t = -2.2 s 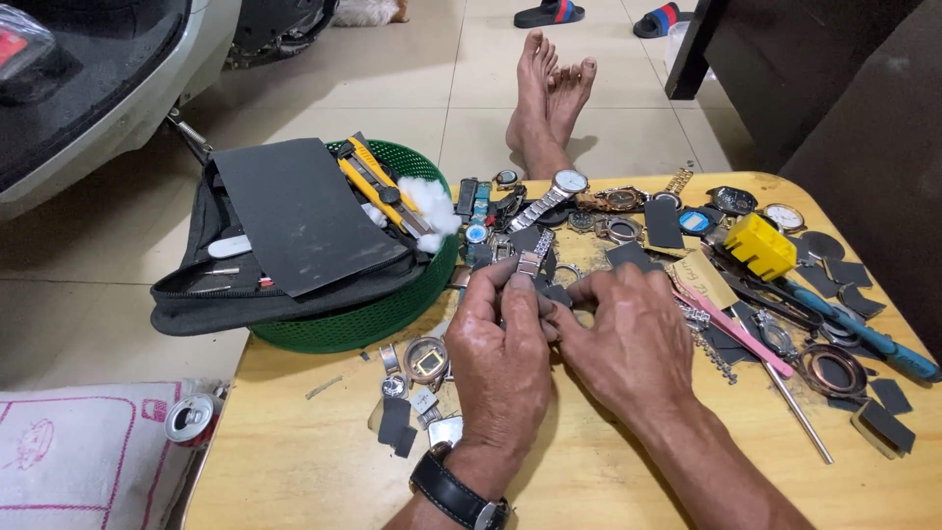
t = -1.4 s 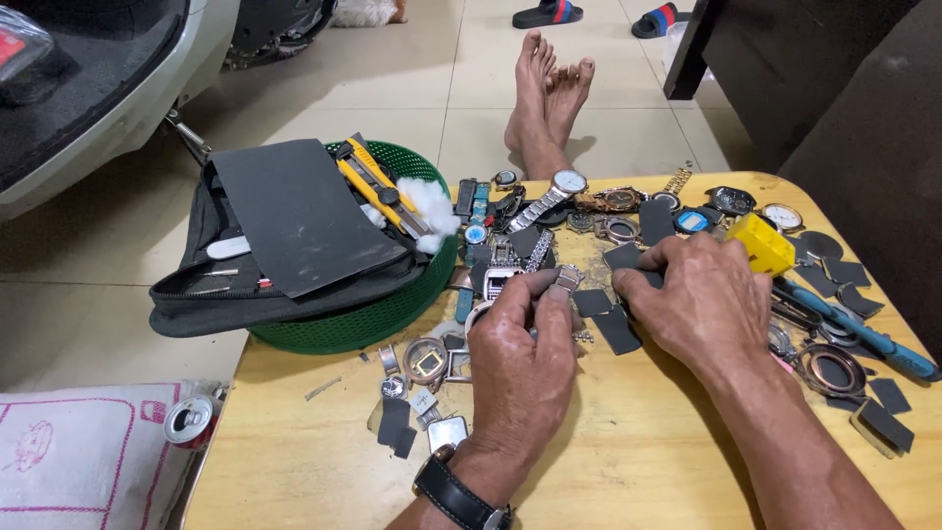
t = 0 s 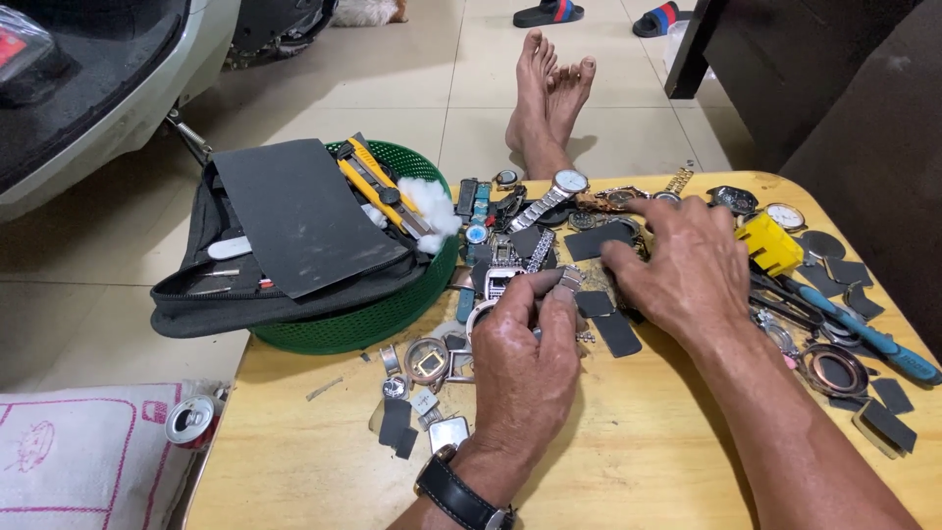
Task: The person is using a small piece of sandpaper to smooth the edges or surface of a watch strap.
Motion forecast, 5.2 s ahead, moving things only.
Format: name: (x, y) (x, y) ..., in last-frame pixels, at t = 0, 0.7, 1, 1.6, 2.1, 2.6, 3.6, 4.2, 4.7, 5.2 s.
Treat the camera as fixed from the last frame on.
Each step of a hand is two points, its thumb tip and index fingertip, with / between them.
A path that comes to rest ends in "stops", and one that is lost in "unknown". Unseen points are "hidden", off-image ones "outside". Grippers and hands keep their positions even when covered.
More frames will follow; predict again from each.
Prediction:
silver metal-strap wristwatch: (568, 283) hidden hidden (555, 319) (549, 320) (551, 320) (557, 327) (558, 328) (548, 324) (577, 303)
small folded sandpaper piece: hidden (593, 308) (589, 298) (593, 300) (602, 319) (596, 319) (604, 314) (604, 315) (593, 301) (634, 291)
left hand: (567, 298)/(571, 281) (569, 292)/(575, 309) (571, 305)/(577, 308) (575, 322)/(582, 291) (579, 308)/(574, 289) (579, 315)/(572, 285) (585, 321)/(592, 315) (585, 322)/(591, 320) (579, 311)/(578, 305) (574, 316)/(568, 259)
right hand: (607, 244)/(634, 205) (602, 312)/(588, 298) (605, 305)/(609, 257) (611, 316)/(606, 303) (611, 325)/(599, 304) (605, 310)/(591, 310) (611, 299)/(601, 315) (610, 298)/(605, 317) (616, 303)/(611, 302) (649, 278)/(640, 253)

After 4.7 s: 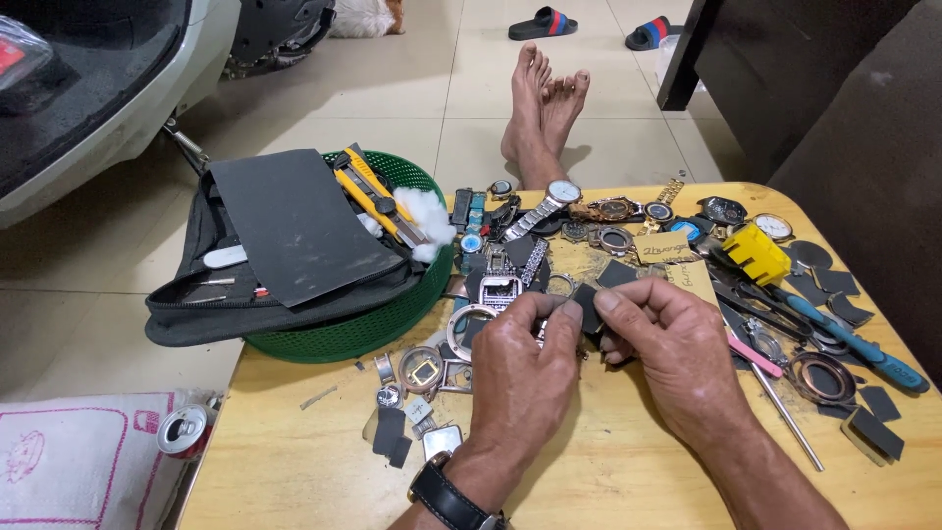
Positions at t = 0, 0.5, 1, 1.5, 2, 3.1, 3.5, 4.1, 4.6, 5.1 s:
silver metal-strap wristwatch: (543, 330) (571, 309) (575, 311) (594, 343) (584, 344) stops
small folded sandpaper piece: (587, 308) (627, 298) (590, 303) (602, 315) (593, 313) (584, 316) (614, 288) (590, 314) (590, 313) (592, 303)
left hand: (573, 317)/(572, 311) (568, 322)/(562, 266) (573, 341)/(565, 265) (585, 337)/(599, 335) (576, 327)/(590, 317) (568, 344)/(563, 269) (560, 342)/(549, 270) (556, 335)/(543, 269) (562, 337)/(539, 270) (567, 337)/(550, 263)
right hand: (609, 309)/(605, 309) (641, 284)/(633, 260) (590, 309)/(591, 281) (606, 302)/(611, 285) (594, 307)/(596, 295) (588, 310)/(588, 297) (593, 301)/(614, 262) (591, 312)/(594, 285) (590, 312)/(588, 286) (594, 303)/(605, 286)

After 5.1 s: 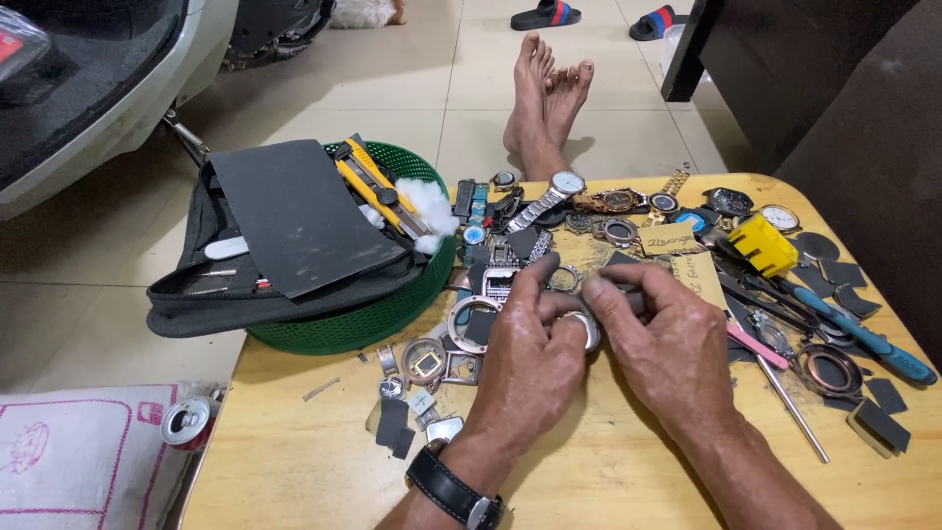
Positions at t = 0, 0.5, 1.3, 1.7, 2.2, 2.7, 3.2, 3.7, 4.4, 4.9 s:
small folded sandpaper piece: (593, 294) (597, 297) (605, 291) (589, 301) (587, 302) (586, 311) (593, 317) (588, 312) (586, 308) (605, 299)
left hand: (567, 328)/(551, 255) (575, 331)/(560, 258) (580, 326)/(600, 325) (575, 324)/(600, 300) (570, 331)/(562, 258) (568, 334)/(552, 254) (565, 325)/(542, 256) (572, 319)/(555, 256) stops
right hand: (595, 295)/(606, 277) (603, 286)/(619, 281) (592, 302)/(611, 281) (599, 296)/(604, 285) (598, 296)/(604, 285) (594, 305)/(598, 280) (600, 309)/(599, 289) (595, 304)/(598, 288) (595, 302)/(598, 290) (615, 291)/(620, 281)

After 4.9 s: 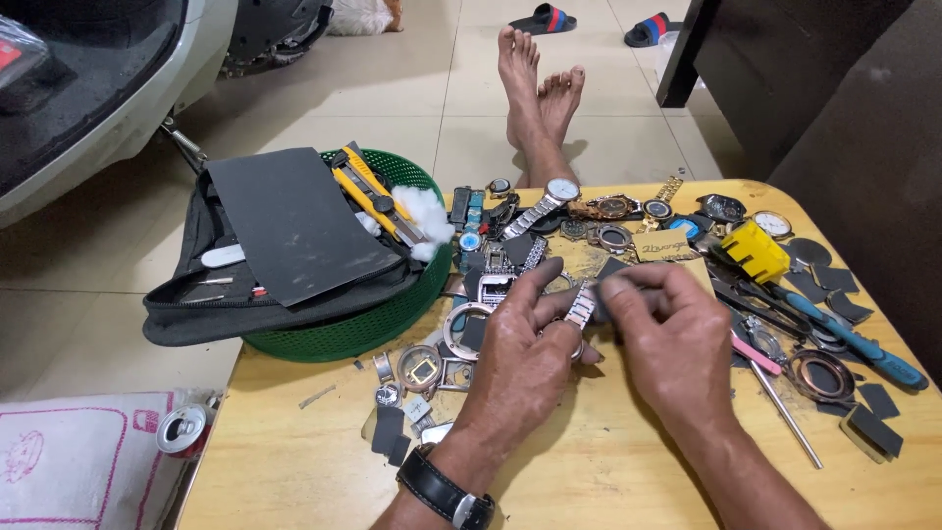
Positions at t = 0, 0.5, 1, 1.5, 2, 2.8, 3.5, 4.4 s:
silver metal-strap wristwatch: (578, 318) (581, 322) (577, 347) (584, 324) (583, 319) hidden hidden (570, 312)
small folded sandpaper piece: (602, 302) (600, 296) (586, 312) (609, 296) (596, 307) stops
left hand: (569, 333)/(553, 260) (570, 336)/(562, 263) (576, 335)/(567, 264) (579, 333)/(572, 268) (580, 330)/(572, 277) (587, 317)/(600, 320) (578, 322)/(593, 309) (553, 321)/(560, 266)

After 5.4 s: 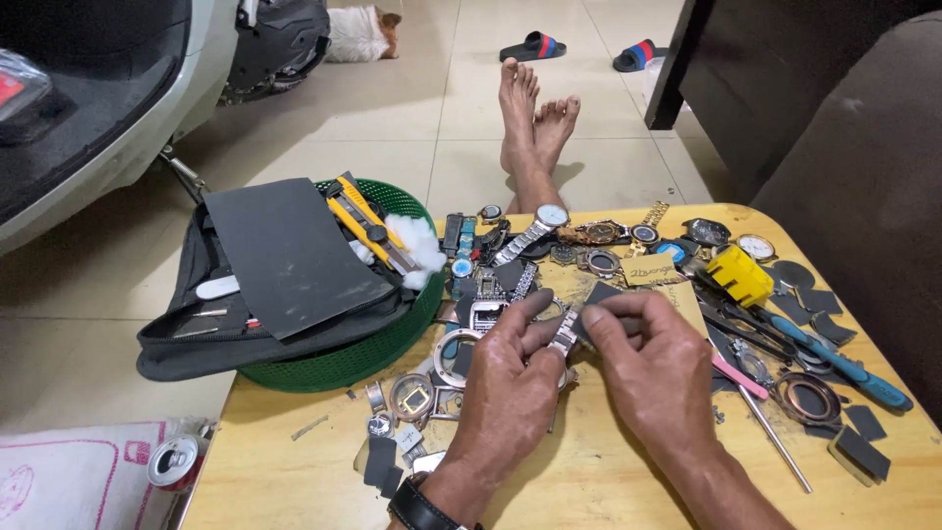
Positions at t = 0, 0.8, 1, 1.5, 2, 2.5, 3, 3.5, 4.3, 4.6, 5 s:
silver metal-strap wristwatch: (562, 343) (560, 345) (562, 346) (561, 350) (564, 358) stops
small folded sandpaper piece: (587, 322) (572, 341) (572, 340) (574, 339) (570, 331) (567, 340) (577, 328) (576, 327) (581, 326) (577, 337) (576, 334)
left hand: (551, 364)/(546, 293) (550, 365)/(540, 288) (551, 367)/(540, 286) (552, 370)/(539, 294) (565, 375)/(527, 273) (562, 370)/(529, 287) stops
right hand: (593, 323)/(601, 316) (578, 338)/(587, 331) (581, 338)/(588, 329) (578, 335)/(583, 318) (581, 329)/(588, 318) (576, 335)/(583, 323) (586, 326)/(594, 314) (584, 326)/(591, 314) (591, 325)/(593, 317) (586, 334)/(586, 320) (584, 333)/(587, 319)

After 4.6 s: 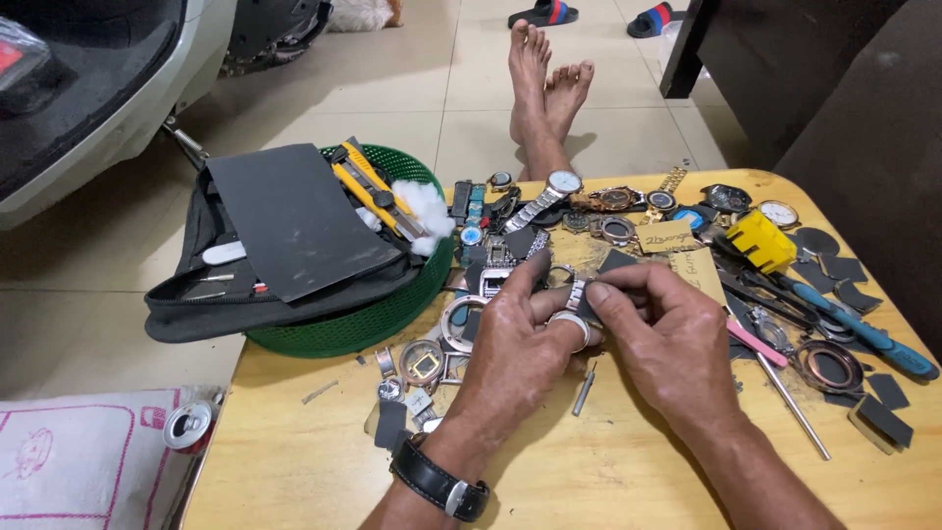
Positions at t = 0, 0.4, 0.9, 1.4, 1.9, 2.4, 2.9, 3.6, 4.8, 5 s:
small folded sandpaper piece: (589, 303) (587, 301) (595, 291) (584, 307) (599, 291) (592, 298) (594, 296) (603, 290) (582, 307) (585, 305)
right hand: (598, 301)/(599, 287) (596, 299)/(599, 285) (604, 291)/(607, 278) (594, 301)/(600, 287) (608, 290)/(614, 276) (602, 296)/(607, 283) (604, 293)/(605, 285) (616, 288)/(618, 278) (596, 302)/(599, 292) (601, 304)/(603, 292)

